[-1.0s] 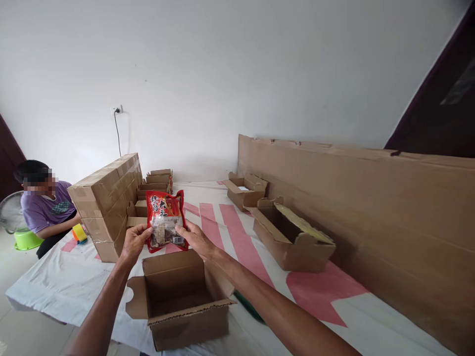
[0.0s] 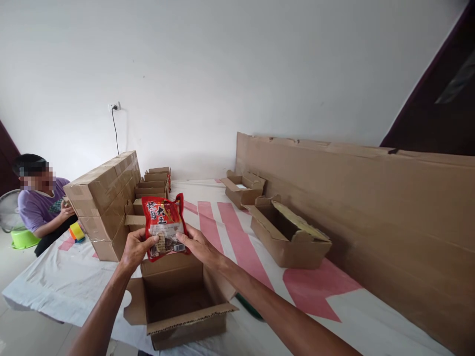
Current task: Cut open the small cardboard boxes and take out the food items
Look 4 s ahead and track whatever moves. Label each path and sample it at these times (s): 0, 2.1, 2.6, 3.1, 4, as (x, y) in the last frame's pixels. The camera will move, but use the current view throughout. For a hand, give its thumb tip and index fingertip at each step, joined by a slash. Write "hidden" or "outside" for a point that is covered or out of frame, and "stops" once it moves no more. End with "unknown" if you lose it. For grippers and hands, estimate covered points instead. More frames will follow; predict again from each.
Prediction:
red snack packet: (165, 226) (152, 243) (153, 231) (153, 230) (153, 225)
left hand: (161, 238)/(160, 236) (139, 239)/(139, 241) (142, 227)/(144, 230) (144, 226)/(143, 223) (148, 230)/(145, 225)

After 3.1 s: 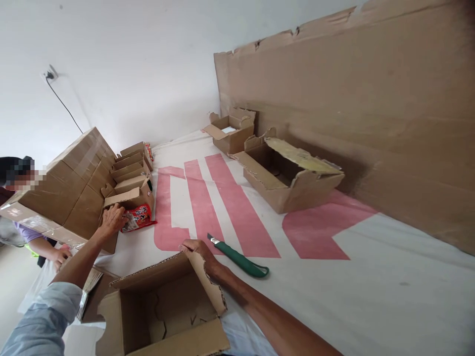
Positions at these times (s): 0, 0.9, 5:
red snack packet: (137, 218) (136, 214) (126, 212)
small open cardboard box: (165, 307) (164, 305) (163, 292)
left hand: (125, 218)/(125, 215) (131, 220)/(128, 216) (140, 340)/(158, 335)

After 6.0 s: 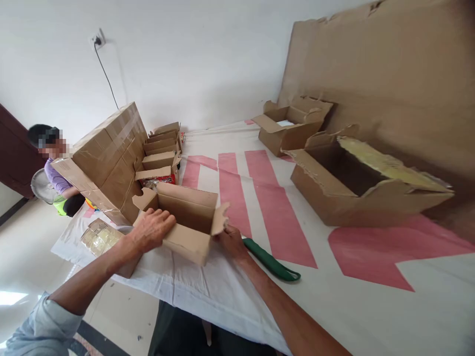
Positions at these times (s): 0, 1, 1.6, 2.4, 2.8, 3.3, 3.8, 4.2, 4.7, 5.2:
small open cardboard box: (183, 220) (155, 186) (148, 188) (150, 196) stops
small cardboard box with yellowish tape: (106, 244) (106, 244) (106, 244) (110, 257) (131, 270) (154, 280) (154, 276) (167, 268) (167, 270) (162, 275)
green utility knife: (269, 261) (269, 261) (269, 261) (253, 258) (252, 259) (253, 259) (254, 253) (263, 256) (207, 254) (196, 252)
left hand: (163, 229)/(170, 229) (148, 202)/(150, 193) (147, 201)/(147, 182) (91, 233)/(86, 229) (119, 250)/(113, 239) (135, 254)/(134, 242) (140, 264)/(138, 252) (140, 263)/(147, 259) (147, 267)/(147, 263) (144, 266)/(146, 267)
right hand: (209, 218)/(209, 232) (205, 224)/(214, 234) (213, 226)/(216, 232) (262, 261)/(261, 256) (260, 256)/(260, 254) (262, 258)/(263, 255) (265, 259)/(267, 257) (272, 259)/(270, 259) (231, 256)/(234, 263) (218, 254)/(216, 253)

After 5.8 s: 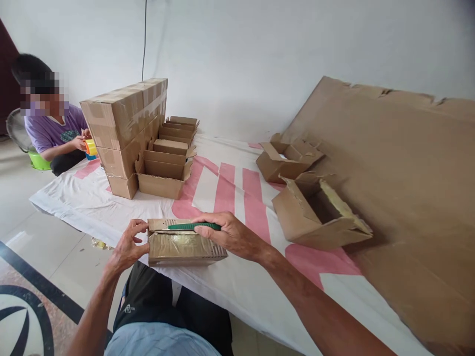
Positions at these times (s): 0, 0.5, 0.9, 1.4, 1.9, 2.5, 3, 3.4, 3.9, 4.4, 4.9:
green utility knife: (193, 227) (177, 226) (175, 226) (196, 223) (222, 222) (264, 226) (255, 246) (271, 266) stops
left hand: (150, 247)/(156, 230) (149, 247)/(156, 232) (149, 246)/(156, 231) (150, 242)/(158, 231) (153, 241)/(160, 231) (154, 241)/(159, 230) (163, 244)/(159, 218) (160, 257)/(158, 209) (165, 245)/(156, 212) (142, 224)/(150, 209) (154, 238)/(147, 220)
right hand: (195, 227)/(190, 232) (183, 226)/(183, 233) (180, 225)/(196, 236) (200, 223)/(212, 233) (216, 222)/(226, 233) (263, 226)/(262, 233) (255, 254)/(254, 254) (218, 237)/(220, 219) (194, 237)/(195, 220) (210, 229)/(200, 223) (219, 227)/(218, 220)

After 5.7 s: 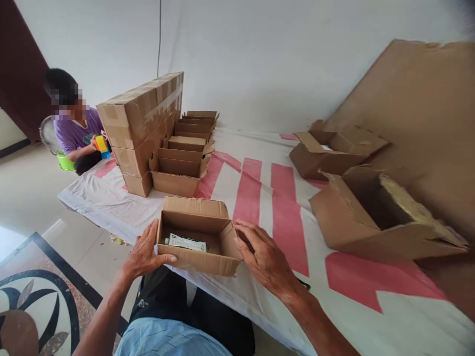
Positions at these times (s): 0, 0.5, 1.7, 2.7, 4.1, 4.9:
small cardboard box with yellowish tape: (197, 238) (196, 234) (195, 235) (197, 203) (178, 196) (195, 206)
green and white drink carton: (186, 243) (186, 243) (180, 231) (185, 205) (194, 176) (194, 176)
left hand: (176, 257)/(160, 217) (177, 258)/(169, 244) (172, 250)/(167, 249) (190, 225)/(181, 198) (165, 213)/(172, 212) (185, 198)/(189, 176)
right hand: (239, 237)/(230, 226) (219, 234)/(211, 235) (192, 242)/(191, 232) (187, 212)/(181, 201) (193, 184)/(189, 170) (198, 183)/(193, 171)

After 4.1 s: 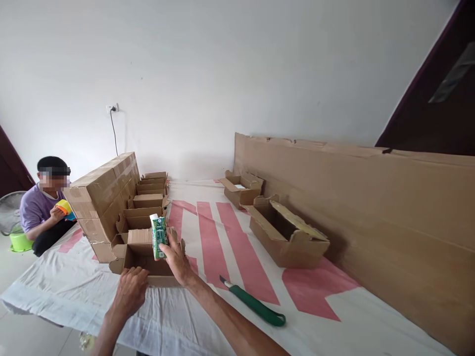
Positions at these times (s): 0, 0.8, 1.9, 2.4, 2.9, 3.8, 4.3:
small cardboard box with yellowish tape: (147, 260) (159, 267) (159, 267) (159, 267) (159, 267) (159, 267) (164, 298)
green and white drink carton: (159, 236) (160, 236) (157, 225) (158, 225) (151, 230) (131, 243) (141, 253)
left hand: (142, 283)/(149, 279) (157, 260)/(157, 236) (158, 243)/(159, 230) unknown
right hand: (160, 244)/(155, 231) (164, 243)/(158, 231) (160, 233)/(153, 224) (161, 233)/(154, 221) (160, 247)/(161, 222) (197, 261)/(192, 264) (186, 271)/(188, 288)

